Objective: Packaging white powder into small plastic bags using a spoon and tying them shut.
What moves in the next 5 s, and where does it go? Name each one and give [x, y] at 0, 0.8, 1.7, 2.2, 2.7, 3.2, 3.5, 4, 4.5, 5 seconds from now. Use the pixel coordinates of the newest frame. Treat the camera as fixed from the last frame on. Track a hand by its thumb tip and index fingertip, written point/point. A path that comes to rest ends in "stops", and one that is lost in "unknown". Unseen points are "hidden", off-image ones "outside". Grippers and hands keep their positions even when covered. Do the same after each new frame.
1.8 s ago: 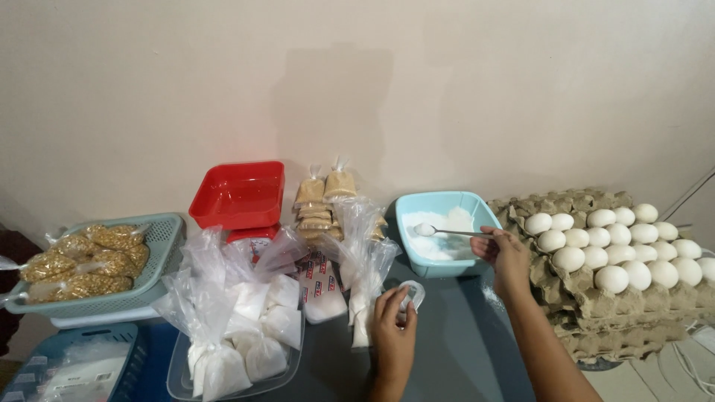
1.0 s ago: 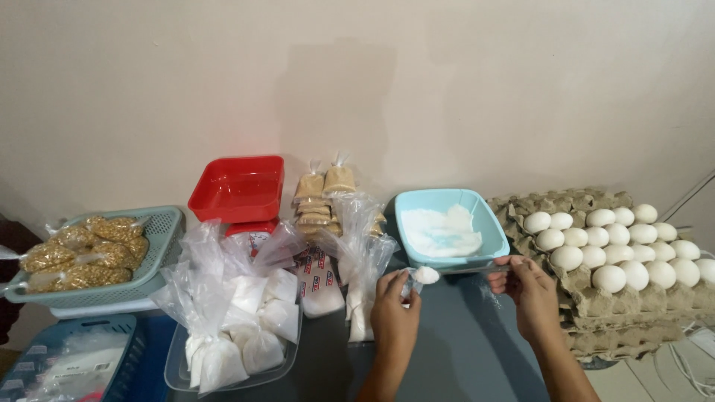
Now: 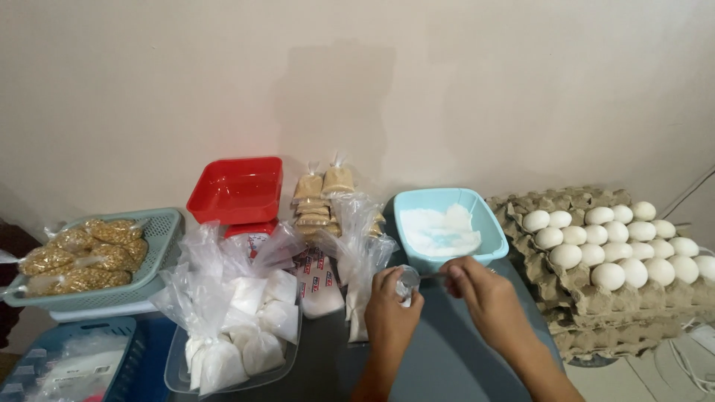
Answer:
metal spoon: [432, 276] [424, 247] stops
small clear plastic bag of white powder: [407, 289] [405, 293] [414, 300] [415, 299] [413, 292] [270, 162] [250, 163] [242, 183] [242, 189] [242, 189]
left hand: [417, 292]/[405, 271] [401, 296]/[397, 272] [407, 291]/[403, 265] [424, 311]/[413, 296] [422, 303]/[410, 287] [284, 168]/[269, 163] [256, 168]/[241, 168] [249, 188]/[226, 184] [236, 188]/[226, 189] [229, 185]/[223, 184]
right hand: [455, 271]/[445, 277] [427, 251]/[420, 240] [415, 323]/[418, 297] [418, 318]/[426, 283] [414, 323]/[433, 274] [419, 311]/[433, 274] [419, 307]/[431, 274] stops

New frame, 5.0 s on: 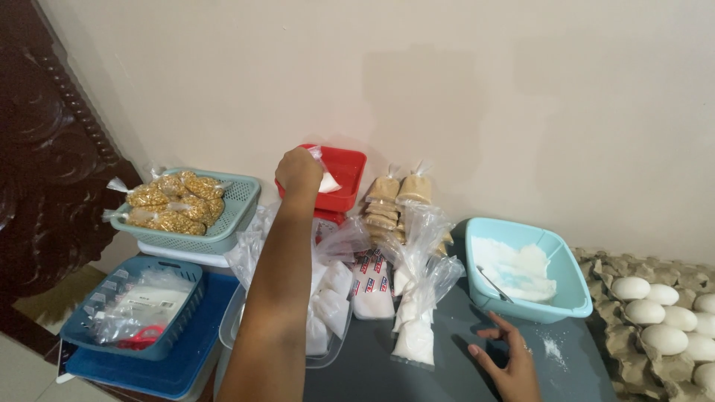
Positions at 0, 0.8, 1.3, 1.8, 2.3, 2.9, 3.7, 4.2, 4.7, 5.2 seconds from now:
small clear plastic bag of white powder: [325, 175] [324, 175] [326, 175] [324, 175] [336, 156] [386, 165] [478, 338] [478, 334] [481, 351] [490, 343]
left hand: [315, 169]/[309, 167] [310, 169]/[307, 167] [309, 170]/[309, 169] [304, 170]/[307, 166] [321, 143]/[324, 146] [374, 157]/[373, 158] [489, 358]/[472, 311] [488, 347]/[480, 334] [499, 360]/[479, 337] [500, 364]/[490, 352]
right hand: [472, 343]/[491, 312] [473, 343]/[492, 312] [473, 345]/[492, 313] [472, 343]/[491, 312] [473, 343]/[491, 313] [479, 345]/[485, 323] [478, 355]/[485, 330] [492, 353]/[501, 323] [476, 327]/[469, 319] [494, 285]/[497, 281]

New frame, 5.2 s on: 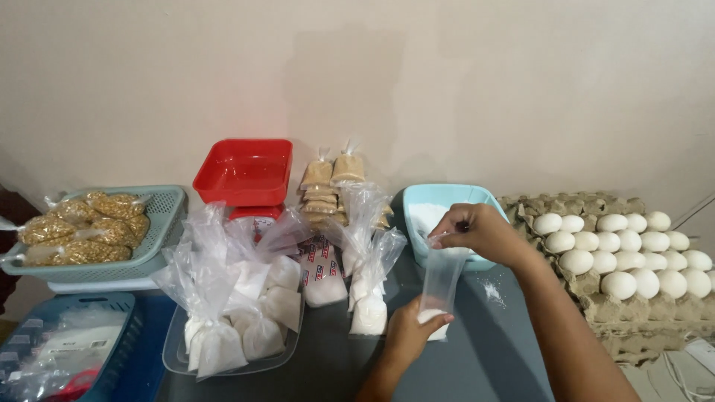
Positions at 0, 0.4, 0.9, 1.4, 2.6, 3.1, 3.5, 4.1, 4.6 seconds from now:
small clear plastic bag of white powder: [438, 299] [437, 296] [434, 292] [427, 290] [414, 297] [424, 294] stops
left hand: [450, 316]/[441, 307] [448, 312]/[442, 307] [446, 310]/[443, 309] [429, 284]/[435, 286] [431, 302]/[430, 279] [442, 301]/[442, 281] [441, 313]/[437, 281] [440, 301]/[434, 285] [441, 299]/[437, 283]
right hand: [432, 246]/[435, 242] [430, 226]/[450, 226] [463, 192]/[474, 205] [426, 321]/[425, 305] [428, 312]/[411, 311] [418, 327]/[417, 314] [417, 327]/[419, 320] [423, 320]/[413, 317] [422, 323]/[417, 317]

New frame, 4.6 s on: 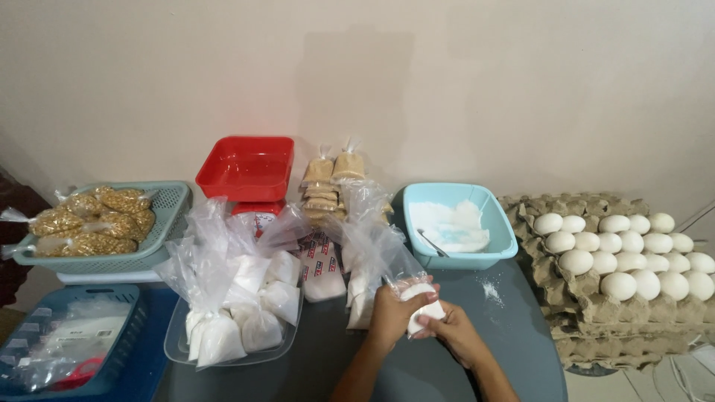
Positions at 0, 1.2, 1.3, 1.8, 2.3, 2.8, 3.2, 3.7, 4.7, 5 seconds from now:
small clear plastic bag of white powder: [416, 293] [408, 288] [408, 288] [408, 287] [409, 286] [416, 290] [416, 292] [425, 286] [414, 306] [408, 306]
left hand: [435, 295]/[432, 280] [376, 221]/[402, 220] [364, 213]/[396, 212] [370, 208]/[373, 209] [365, 192]/[367, 203] [428, 270]/[438, 273] [426, 270]/[435, 272] [443, 275]/[455, 290] [397, 287]/[407, 287] [385, 281]/[401, 281]
right hand: [417, 319]/[412, 314] [414, 318]/[407, 313] [414, 319]/[406, 312] [413, 319]/[406, 309] [415, 316]/[407, 307] [417, 317]/[410, 311] [415, 317]/[410, 315] [455, 291]/[416, 302] [423, 321]/[423, 302] [438, 318]/[421, 281]

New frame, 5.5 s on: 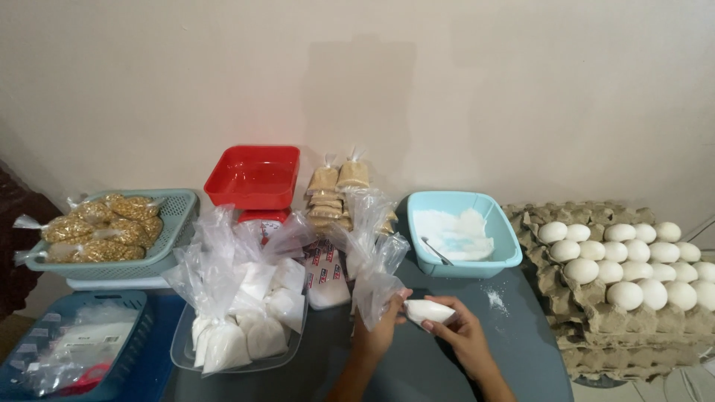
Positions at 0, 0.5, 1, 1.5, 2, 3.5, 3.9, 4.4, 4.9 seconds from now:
small clear plastic bag of white powder: [420, 310] [416, 312] [421, 313] [437, 328] [437, 332] [445, 334] [436, 326] [431, 325] [422, 305]
left hand: [404, 291]/[406, 292] [405, 292]/[412, 287] [421, 296]/[411, 292] [449, 315]/[422, 296] [442, 322]/[431, 319] [439, 335]/[436, 328] [433, 324]/[427, 320] [423, 313]/[428, 317] [420, 306]/[421, 305]
right hand: [425, 323]/[426, 302] [451, 312]/[424, 292] [419, 331]/[436, 305] [433, 322]/[437, 309] [451, 305]/[447, 308] [455, 319]/[453, 314] [448, 315]/[443, 312] [430, 323]/[429, 318] [434, 317]/[429, 315]

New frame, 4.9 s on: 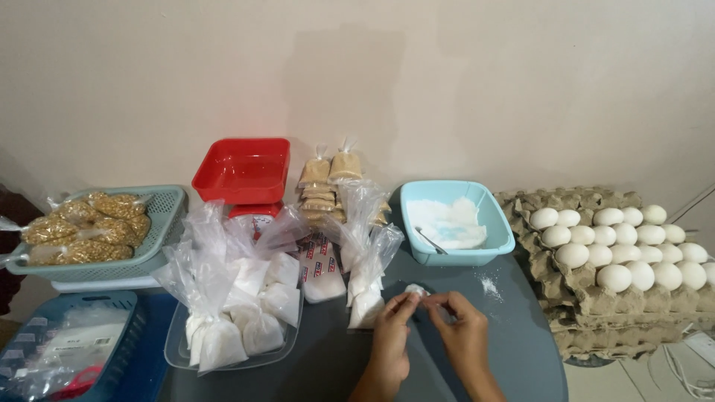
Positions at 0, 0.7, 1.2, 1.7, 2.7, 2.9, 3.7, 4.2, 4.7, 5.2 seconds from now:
small clear plastic bag of white powder: [417, 295] [407, 282] [408, 282] [407, 275] [418, 291] [419, 291] [418, 299] [411, 294] [410, 295] [410, 304]
left hand: [415, 296]/[417, 295] [407, 287]/[416, 278] [405, 287]/[417, 280] [418, 286]/[427, 280] [415, 294]/[415, 293] [414, 289]/[417, 287] [417, 289]/[422, 279] [407, 276]/[403, 277] [406, 271]/[404, 274] [409, 269]/[408, 271]
right hand: [430, 306]/[425, 305] [421, 291]/[423, 288] [422, 288]/[425, 285] [429, 284]/[428, 285] [425, 288]/[425, 291] [426, 289]/[427, 291] [431, 286]/[429, 290] [417, 287]/[408, 276] [408, 292]/[405, 293] [410, 294]/[398, 286]

